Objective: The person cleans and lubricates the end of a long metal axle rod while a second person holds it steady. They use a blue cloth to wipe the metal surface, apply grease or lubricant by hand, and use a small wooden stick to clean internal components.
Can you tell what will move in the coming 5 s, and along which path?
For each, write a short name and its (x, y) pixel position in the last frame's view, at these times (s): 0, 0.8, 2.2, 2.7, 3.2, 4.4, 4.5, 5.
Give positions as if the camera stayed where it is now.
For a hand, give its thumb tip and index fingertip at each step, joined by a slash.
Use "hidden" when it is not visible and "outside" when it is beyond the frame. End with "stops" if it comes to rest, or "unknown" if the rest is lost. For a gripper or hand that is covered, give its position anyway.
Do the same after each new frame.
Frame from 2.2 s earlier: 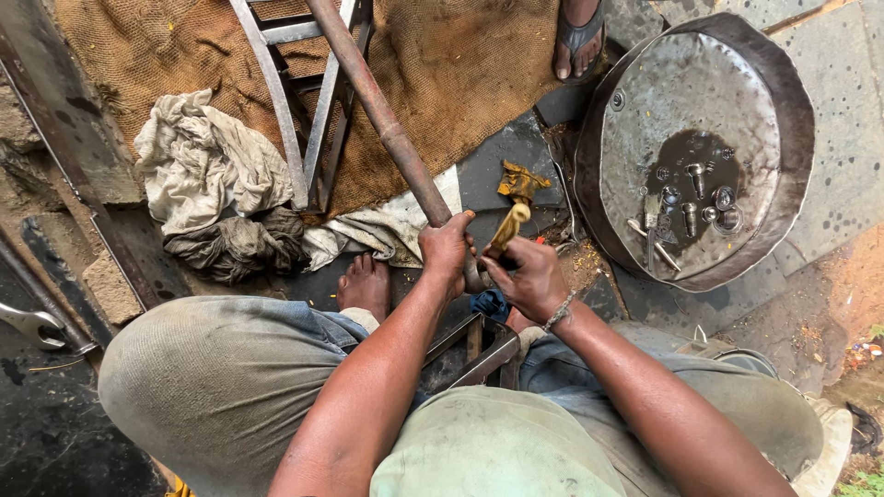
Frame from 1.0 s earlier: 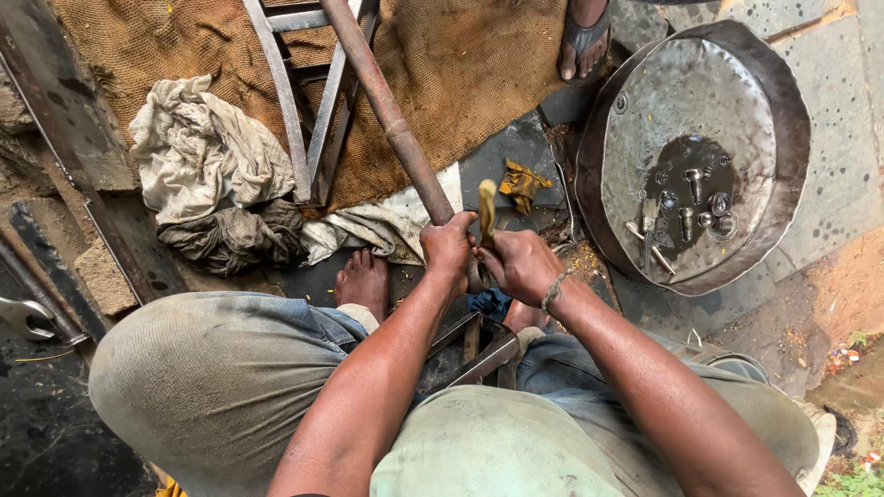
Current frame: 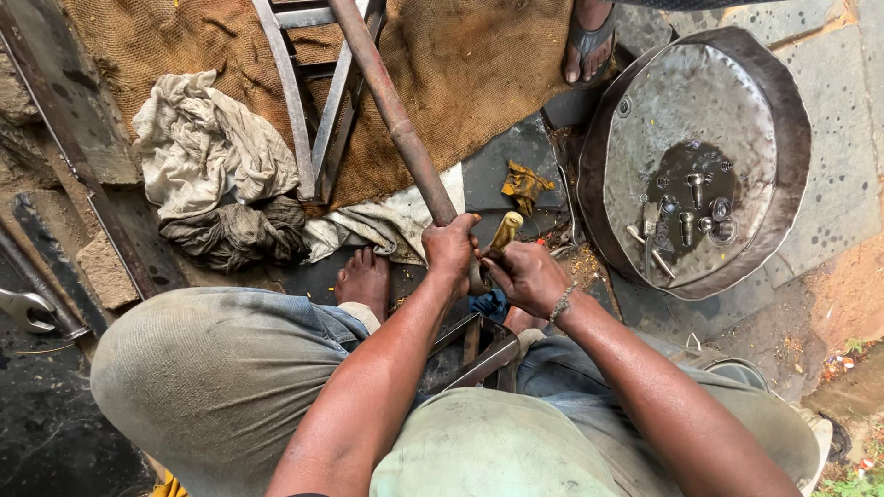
yellow-handled knife: (499, 243) (555, 243) (508, 301) (522, 266) (511, 260) (558, 268) (558, 282) (555, 301)
left hand: (473, 217)/(469, 227) (469, 216)/(468, 228) (473, 211)/(470, 225) (473, 211)/(470, 226) (472, 213)/(472, 226) (472, 204)/(472, 227) (468, 201)/(470, 229) (456, 195)/(471, 224)
right hand: (485, 264)/(490, 262) (522, 257)/(513, 260) (504, 312)/(484, 272) (501, 270)/(494, 254) (497, 271)/(494, 265) (518, 271)/(507, 273) (519, 279)/(508, 276) (512, 286)/(506, 280)

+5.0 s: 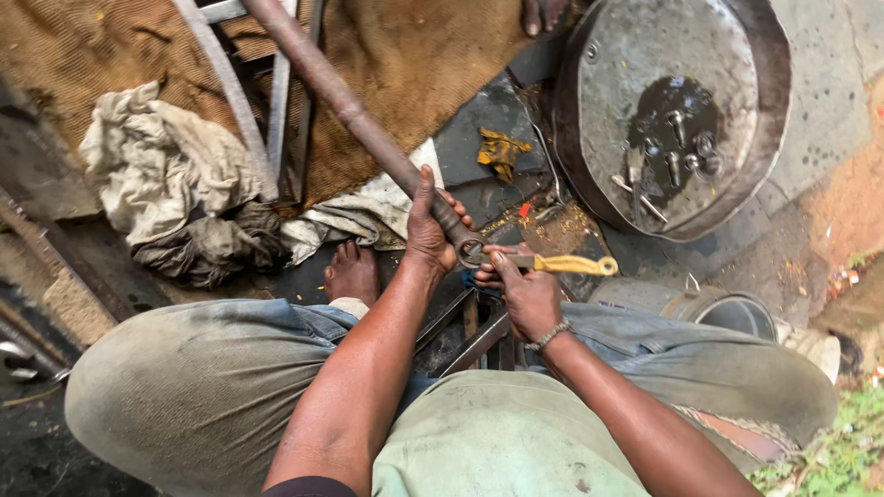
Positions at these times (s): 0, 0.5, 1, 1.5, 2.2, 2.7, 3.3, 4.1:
yellow-handled knife: (539, 262) (534, 267) (558, 295) (562, 300) (532, 288) (534, 279) (549, 284) hidden
left hand: (420, 173)/(443, 200) (428, 173)/(441, 202) (420, 170)/(439, 199) (431, 172)/(439, 200) (428, 171)/(441, 200) (436, 174)/(445, 200) stops
right hand: (493, 255)/(487, 250) (488, 259)/(479, 255) (532, 322)/(514, 264) (544, 294)/(536, 283) (514, 277)/(508, 268) (533, 287)/(522, 269) (548, 300)/(539, 275) (550, 278)/(540, 274)

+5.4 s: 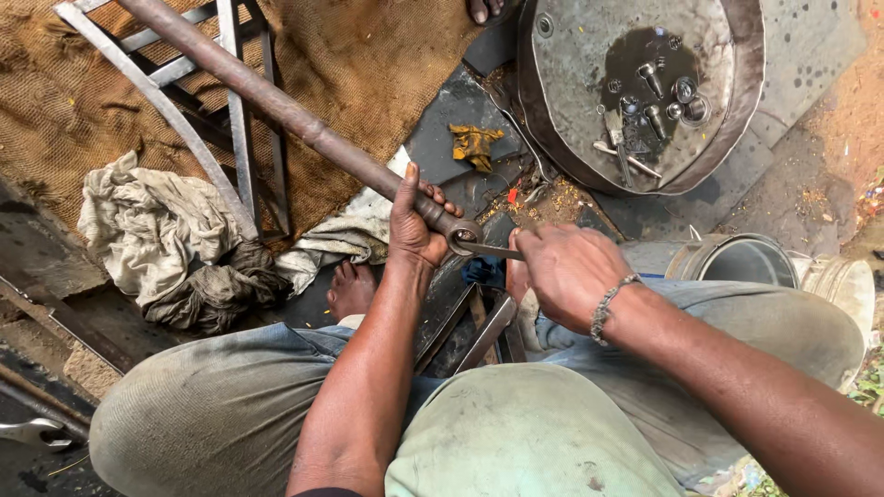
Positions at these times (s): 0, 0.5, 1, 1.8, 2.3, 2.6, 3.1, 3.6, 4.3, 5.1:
long rusty metal axle rod: (315, 133) (316, 132) (313, 132) (312, 128) (311, 120) (312, 124) (314, 126) (308, 108) (307, 115) (314, 115)
yellow-handled knife: (519, 255) (518, 257) (502, 283) (509, 269) (513, 253) (505, 269) (507, 252) (496, 274) (483, 278) (496, 246)
left hand: (409, 169)/(420, 194) (395, 160)/(418, 192) (393, 162)/(416, 190) (394, 159)/(415, 188) (393, 154)/(416, 183) (393, 155)/(414, 184) (396, 158)/(418, 187) (392, 149)/(418, 175) (403, 149)/(419, 171) (424, 156)/(419, 172)
right hand: (520, 268)/(523, 248) (526, 269)/(511, 256) (503, 291)/(497, 272) (513, 280)/(507, 264) (528, 265)/(529, 264) (515, 279)/(503, 269) (520, 266)/(528, 267) (491, 288)/(486, 283) (481, 265)/(470, 268) (487, 242)/(491, 262)

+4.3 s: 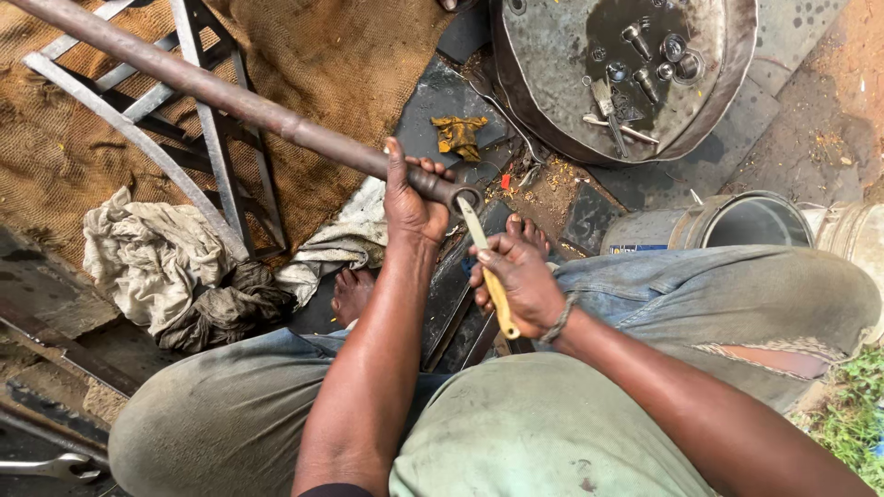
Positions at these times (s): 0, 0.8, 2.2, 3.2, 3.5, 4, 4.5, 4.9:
long rusty metal axle rod: (291, 127) (300, 126) (308, 134) (299, 133) (297, 132) (301, 136) (300, 139) (304, 145)
yellow-handled knife: (488, 266) (498, 232) (493, 255) (477, 239) (467, 234) (471, 242) (498, 214) (473, 278)
left hand: (391, 147)/(411, 167) (413, 152)/(412, 168) (402, 168)/(410, 188) (398, 170)/(402, 190) (394, 173)/(398, 191) (395, 174)/(401, 192) (388, 177)/(399, 197) (394, 181)/(403, 199)
right hand: (484, 253)/(474, 258) (489, 229)/(495, 249) (487, 253)/(484, 264) (472, 238)/(480, 252) (463, 238)/(475, 245) (471, 242)/(476, 258) (466, 236)/(470, 240) (467, 263)/(465, 278)

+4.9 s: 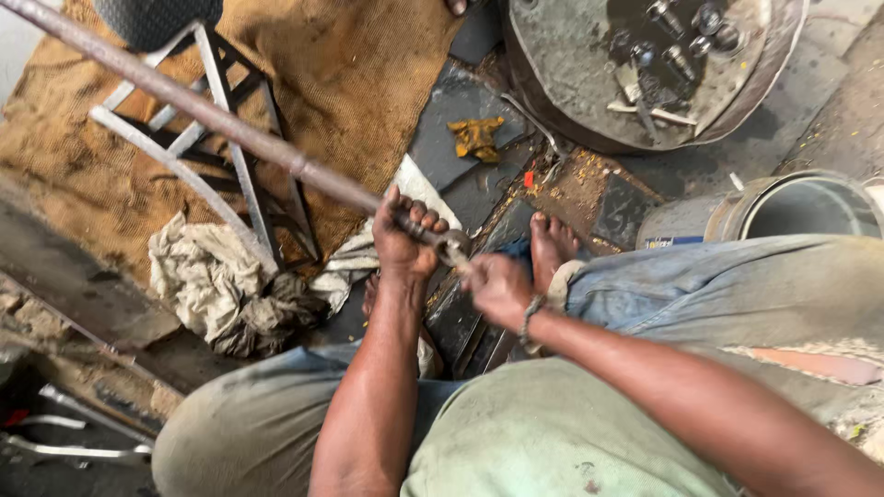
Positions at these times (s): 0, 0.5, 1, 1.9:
yellow-handled knife: (477, 279) (514, 251) (521, 248) (521, 260)
right hand: (469, 265)/(469, 279) (495, 265)/(496, 265) (487, 267)/(498, 264) (476, 258)/(485, 268)

